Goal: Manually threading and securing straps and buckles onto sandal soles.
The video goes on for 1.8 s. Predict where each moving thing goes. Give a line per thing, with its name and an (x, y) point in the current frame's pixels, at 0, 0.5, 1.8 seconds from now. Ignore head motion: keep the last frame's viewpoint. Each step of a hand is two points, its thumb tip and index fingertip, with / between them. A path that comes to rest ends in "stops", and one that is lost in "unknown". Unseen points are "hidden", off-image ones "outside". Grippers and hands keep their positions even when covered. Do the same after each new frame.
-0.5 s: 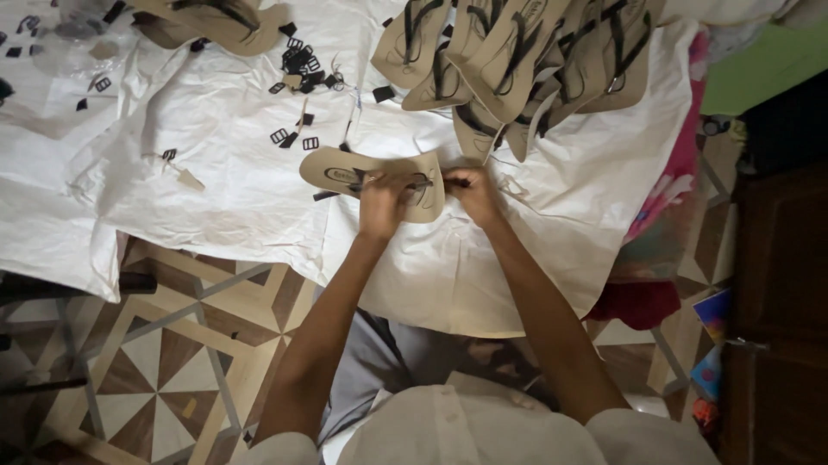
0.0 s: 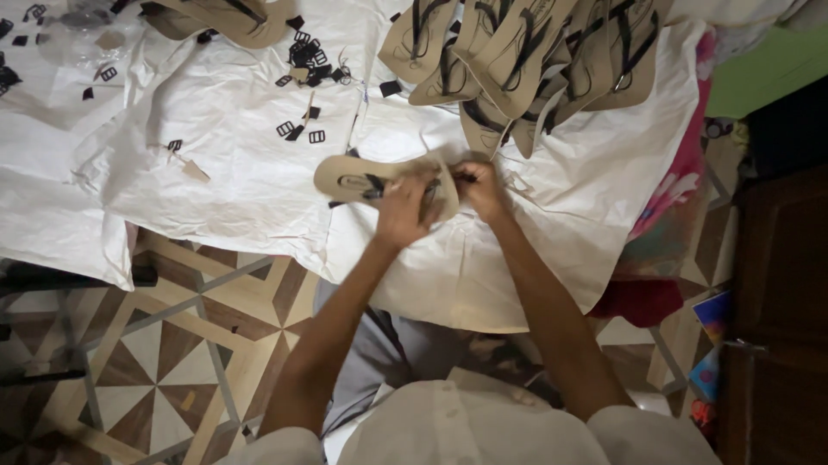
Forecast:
left hand: (449, 209)/(434, 176) (448, 189)/(445, 165) (448, 200)/(446, 191)
right hand: (451, 184)/(447, 176) (447, 186)/(444, 165) (457, 167)/(470, 163)

